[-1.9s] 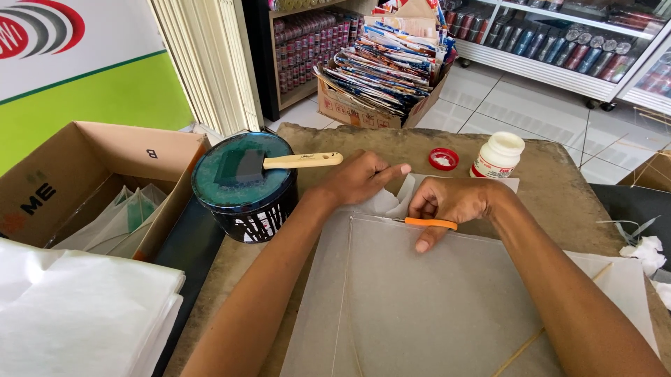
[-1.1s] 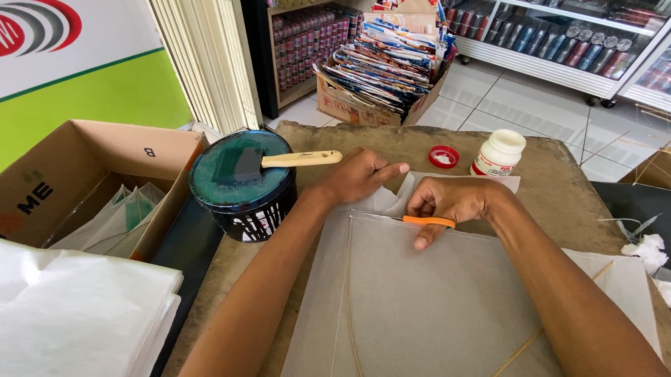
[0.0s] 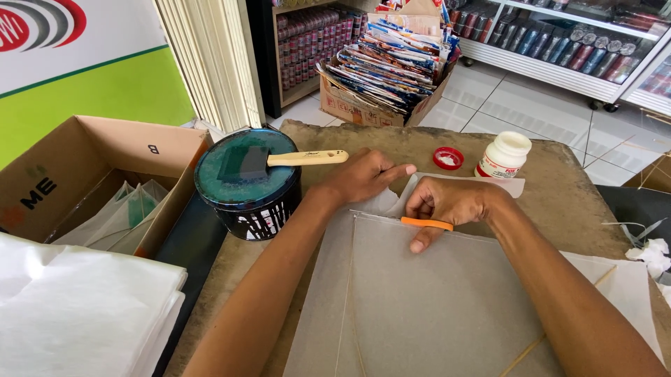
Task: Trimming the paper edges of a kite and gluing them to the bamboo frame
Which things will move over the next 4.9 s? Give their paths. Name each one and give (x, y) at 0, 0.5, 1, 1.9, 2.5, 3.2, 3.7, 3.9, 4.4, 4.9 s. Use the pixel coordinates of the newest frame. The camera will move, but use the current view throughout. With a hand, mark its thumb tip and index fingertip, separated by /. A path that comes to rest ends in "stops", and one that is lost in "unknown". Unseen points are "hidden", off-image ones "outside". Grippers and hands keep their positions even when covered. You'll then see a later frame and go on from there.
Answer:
orange-handled scissors: (407, 220) (404, 220) (400, 221) (397, 220) (399, 219) (396, 219) (390, 219) stops
right hand: (415, 253)/(412, 237) (412, 250)/(406, 234) (407, 251)/(406, 236) (405, 251)/(400, 235) (407, 249)/(402, 234) (403, 251)/(399, 234) (396, 251)/(398, 234) stops

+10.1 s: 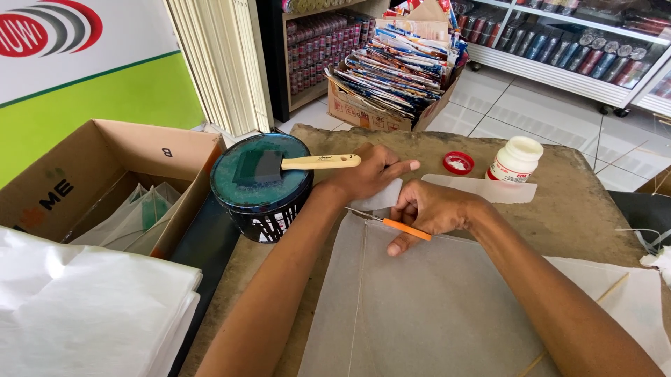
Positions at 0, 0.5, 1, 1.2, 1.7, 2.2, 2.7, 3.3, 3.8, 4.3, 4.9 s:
orange-handled scissors: (388, 222) (384, 222) (384, 223) (385, 222) (430, 210) (451, 202) (482, 201) (508, 206) (532, 197) (601, 201) outside
white paper kite with bamboo frame: (459, 312) (459, 312) (458, 312) (458, 312) (473, 326) stops
white paper offcut strip: (395, 192) (394, 193) (394, 193) (393, 192) (402, 188) (424, 187) (434, 199) (467, 207) (511, 202) (553, 229) outside
left hand: (412, 166)/(382, 185) (416, 166)/(386, 183) (416, 165)/(386, 183) (414, 162)/(385, 181) (408, 150)/(380, 169) (431, 207)/(404, 179) (422, 209)/(413, 202) (456, 208)/(456, 199) (505, 190)/(501, 180) (556, 191)/(581, 201) outside
right hand: (391, 257)/(399, 238) (387, 255)/(399, 235) (388, 256)/(399, 238) (387, 256)/(398, 237) (431, 247)/(433, 225) (457, 237)/(465, 208) (491, 234)/(495, 208) (505, 244)/(518, 213) (516, 226)/(524, 204) (593, 233)/(592, 195) outside

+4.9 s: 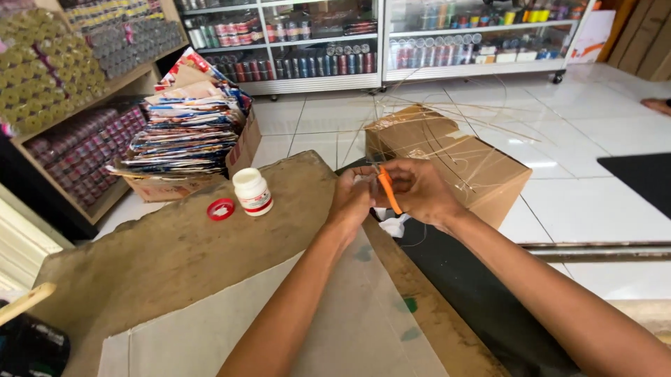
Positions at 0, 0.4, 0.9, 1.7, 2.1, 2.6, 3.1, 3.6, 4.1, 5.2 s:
orange-handled scissors: (382, 174) (387, 167) (402, 168) (392, 177) (391, 172) (368, 201) (355, 199) (311, 208) (275, 204) (273, 224)
white paper kite with bamboo frame: (294, 330) (294, 330) (294, 330) (294, 330) (294, 330) (319, 323) (309, 316) (294, 319) (307, 318) (311, 318)
white paper offcut strip: (370, 192) (385, 191) (399, 200) (401, 202) (384, 192) stops
left hand: (368, 182)/(374, 173) (386, 188)/(400, 176) (399, 198)/(397, 193) (385, 211)/(395, 213) (363, 208)/(376, 203) (366, 227)/(361, 226) (328, 215)/(331, 212) (282, 214)/(285, 209) (238, 224)/(243, 219) (235, 252)/(240, 250)
right hand: (373, 203)/(376, 168) (401, 187)/(388, 165) (411, 188)/(405, 163) (411, 199)/(400, 173) (409, 197)/(399, 167) (383, 226)/(369, 191) (352, 233)/(352, 202) (309, 246)/(312, 207) (276, 235)/(281, 200) (280, 260)/(276, 221)

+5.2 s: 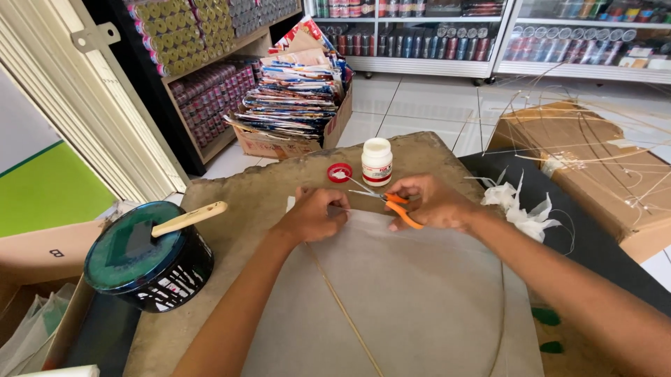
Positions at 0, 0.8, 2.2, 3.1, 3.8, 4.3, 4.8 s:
orange-handled scissors: (385, 198) (399, 194) (418, 191) (420, 193) (424, 192) (385, 195) (328, 211)
white paper kite with bamboo frame: (388, 298) (383, 299) (367, 295) (375, 295) stops
left hand: (344, 216)/(347, 216) (298, 222)/(294, 221) (357, 232)/(348, 225) (346, 233)/(345, 229) (296, 237)/(297, 235) (303, 243)/(304, 236) (305, 243)/(305, 236)
right hand: (388, 233)/(385, 197) (411, 225)/(400, 189) (422, 217)/(417, 185) (424, 222)/(417, 182) (424, 219)/(418, 182) (394, 221)/(382, 185) (338, 237)/(329, 204)

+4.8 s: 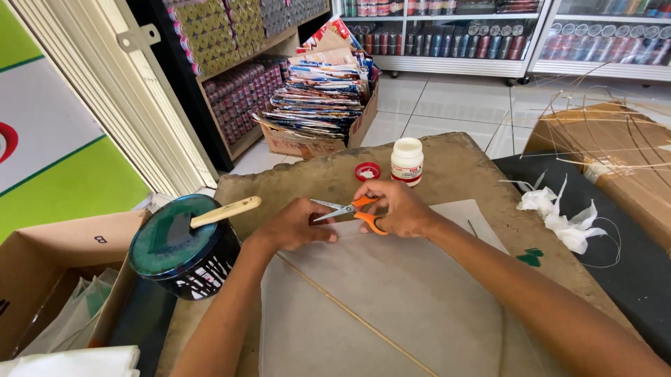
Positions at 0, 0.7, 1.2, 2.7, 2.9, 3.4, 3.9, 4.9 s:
orange-handled scissors: (353, 208) (336, 214) (348, 207) (404, 193) (418, 191) (454, 188) (460, 190) (464, 190)
left hand: (330, 239)/(330, 233) (307, 240)/(308, 232) (292, 231)/(295, 228) (346, 229)/(341, 223) (360, 228)/(358, 227) (404, 227)/(390, 216) (402, 226)/(396, 217) (407, 216)/(400, 209)
right hand: (362, 234)/(354, 202) (343, 241)/(340, 204) (352, 236)/(350, 198) (410, 217)/(404, 182) (426, 217)/(419, 184) (457, 214)/(455, 177) (464, 214)/(459, 179) (464, 215)/(461, 181)

